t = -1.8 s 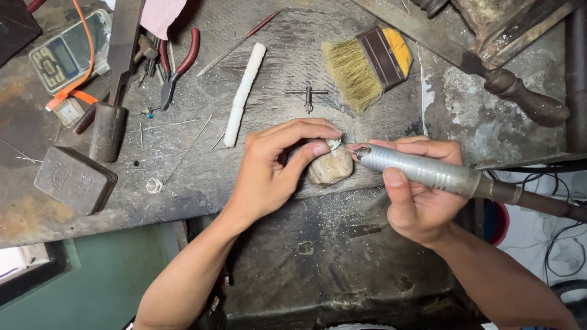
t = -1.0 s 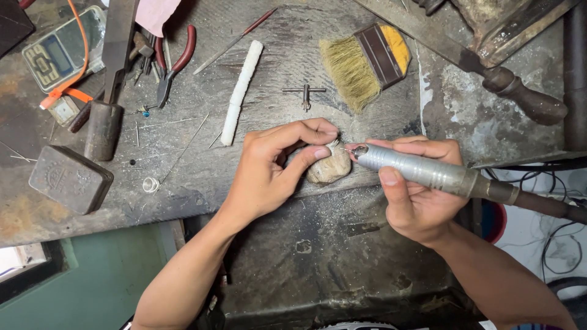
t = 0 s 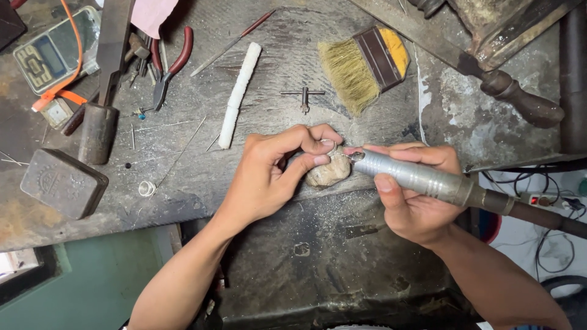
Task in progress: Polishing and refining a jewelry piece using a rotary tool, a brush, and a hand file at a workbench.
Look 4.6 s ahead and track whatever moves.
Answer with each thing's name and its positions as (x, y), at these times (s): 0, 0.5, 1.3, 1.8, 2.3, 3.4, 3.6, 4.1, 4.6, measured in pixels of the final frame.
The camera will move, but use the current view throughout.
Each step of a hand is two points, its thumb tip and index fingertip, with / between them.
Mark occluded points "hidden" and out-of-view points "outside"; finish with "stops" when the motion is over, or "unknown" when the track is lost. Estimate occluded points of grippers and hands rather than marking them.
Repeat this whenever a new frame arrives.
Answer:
silver rotary tool handpiece: (420, 179) (415, 180) (414, 180) (414, 182) (428, 183) (422, 176) (420, 169) (395, 185) (389, 192)
right hand: (377, 178)/(399, 154) (370, 179)/(388, 154) (359, 177)/(375, 150) (358, 177)/(375, 150) (377, 176)/(393, 151) (378, 175)/(387, 148) (376, 176)/(388, 142) (349, 191)/(376, 151) (350, 209)/(371, 175)

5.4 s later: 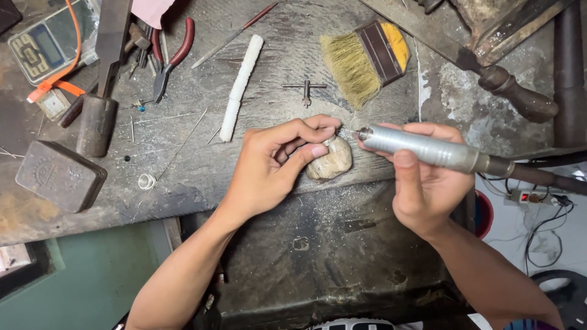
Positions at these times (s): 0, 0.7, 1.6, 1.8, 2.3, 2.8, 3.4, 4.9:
silver rotary tool handpiece: (426, 149) (419, 161) (415, 168) (414, 164) (416, 158) (415, 161) (409, 162) (416, 171)
left hand: (327, 149)/(329, 143) (327, 145)/(320, 157) (322, 142)/(312, 157) (318, 141)/(315, 156) (321, 140)/(320, 156) (320, 141)/(319, 157) (322, 143)/(317, 159) (324, 141)/(321, 155)
right hand: (397, 151)/(407, 132) (388, 162)/(408, 142) (370, 166)/(380, 143) (368, 164)/(378, 140) (371, 160)/(382, 138) (368, 162)/(381, 136) (362, 165)/(376, 138) (365, 167)/(381, 143)

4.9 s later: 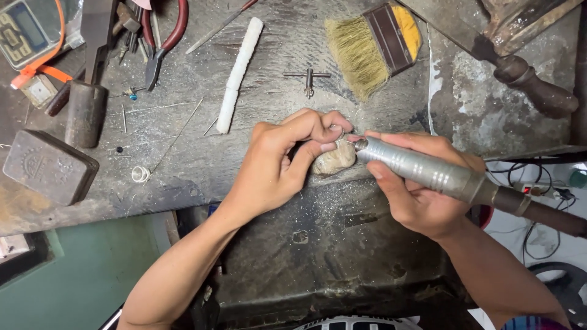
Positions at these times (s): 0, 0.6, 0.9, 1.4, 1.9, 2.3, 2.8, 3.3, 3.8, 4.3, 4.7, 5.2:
silver rotary tool handpiece: (426, 171) (426, 170) (426, 170) (422, 168) (428, 173) (426, 171) (424, 168) (411, 167) (414, 178) (444, 177) (434, 169) (438, 163)
left hand: (327, 136)/(324, 151) (326, 136)/(321, 154) (327, 138)/(321, 152) (333, 139)/(324, 154) (335, 145)/(334, 140) (335, 140)/(336, 127) (331, 136)/(323, 151) (334, 136)/(326, 151) (330, 135)/(329, 148) (332, 138)/(338, 122) (329, 134)/(343, 118) (327, 137)/(330, 109)
right hand: (370, 165)/(389, 139) (367, 164)/(383, 139) (366, 165)/(382, 138) (367, 162)/(383, 135) (376, 165)/(395, 142) (372, 166)/(391, 140) (364, 163)/(382, 136) (356, 157)/(373, 134) (360, 167)/(380, 141) (392, 168)/(407, 142) (386, 165)/(401, 141) (391, 159)/(403, 130)

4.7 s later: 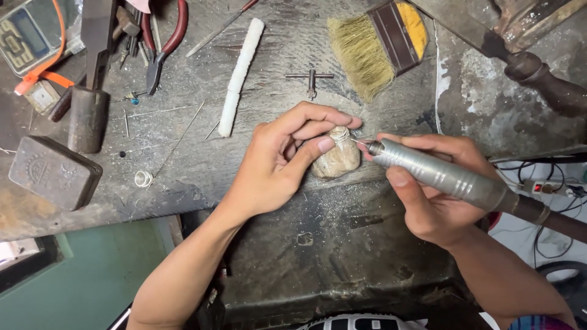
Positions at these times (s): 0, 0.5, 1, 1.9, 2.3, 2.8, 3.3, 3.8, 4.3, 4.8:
silver rotary tool handpiece: (441, 174) (447, 167) (464, 157) (444, 144) (430, 150) (428, 156) (419, 155) (410, 155) (430, 164) (420, 165)
left hand: (331, 139)/(346, 122) (330, 142)/(333, 113) (328, 138)/(335, 120) (324, 144)/(321, 149) (328, 146)/(324, 148) (332, 145)/(322, 151) (323, 142)/(314, 154) (319, 145)/(309, 154) (326, 147)/(320, 152) (320, 143)/(319, 152)
right hand: (391, 170)/(406, 144) (396, 163)/(409, 133) (431, 160)/(441, 137) (495, 97)/(425, 132) (466, 110)/(425, 138) (442, 110)/(429, 140) (409, 116)/(414, 139) (398, 119)/(405, 139) (426, 128)/(424, 151) (413, 126)/(418, 149)

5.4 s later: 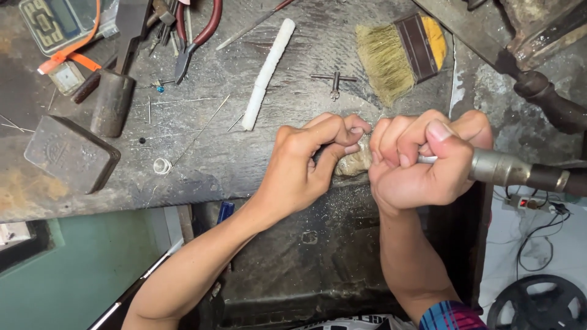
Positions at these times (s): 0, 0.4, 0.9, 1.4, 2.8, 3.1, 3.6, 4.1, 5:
silver rotary tool handpiece: (448, 160) (441, 160) (500, 169) (525, 147) hidden outside outside outside hidden
silver ring: (362, 138) (363, 136) (356, 135) (351, 134) (346, 139) (343, 146) (348, 155) (349, 159) (322, 221)
wide brush with yellow handle: (404, 55) (404, 55) (404, 55) (404, 55) (404, 55) (404, 55) (404, 55) (409, 61) (388, 232)
left hand: (339, 141)/(343, 149) (348, 142)/(346, 150) (355, 143)/(354, 122) (350, 143)/(340, 108) (346, 153)/(333, 112) (348, 158)/(332, 118) (349, 159)/(337, 134) (348, 163)/(334, 141) (321, 224)/(320, 212)
right hand: (435, 129)/(441, 145) (428, 128)/(433, 149) (518, 139)/(502, 165) (581, 120)/(537, 146) outside outside/(577, 62) (429, 93)/(461, 62) (383, 73)/(460, 6) (389, 249)/(425, 232)

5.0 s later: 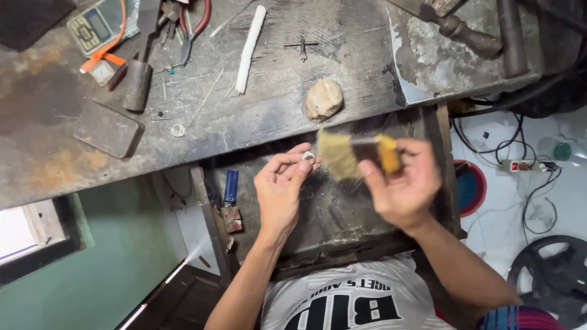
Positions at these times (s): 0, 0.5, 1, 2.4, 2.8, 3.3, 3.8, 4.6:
silver ring: (308, 158) (310, 155) (324, 152) (276, 74) (286, 102) (289, 109) (294, 114) (298, 117)
wide brush with yellow handle: (360, 154) (358, 158) (374, 152) (338, 49) (374, 83) (357, 118) (348, 123) (346, 127)
left hand: (307, 159)/(306, 152) (309, 158)/(314, 158) (333, 165)/(325, 152) (280, 83)/(277, 76) (290, 109)/(288, 107) (291, 114)/(289, 111) (291, 121)/(289, 117) (294, 123)/(301, 103)
right hand: (360, 163)/(386, 145) (355, 167)/(370, 158) (376, 161)/(391, 154) (373, 51)/(342, 62) (409, 85)/(375, 88) (390, 111)/(355, 114) (372, 117)/(342, 119) (366, 128)/(336, 128)

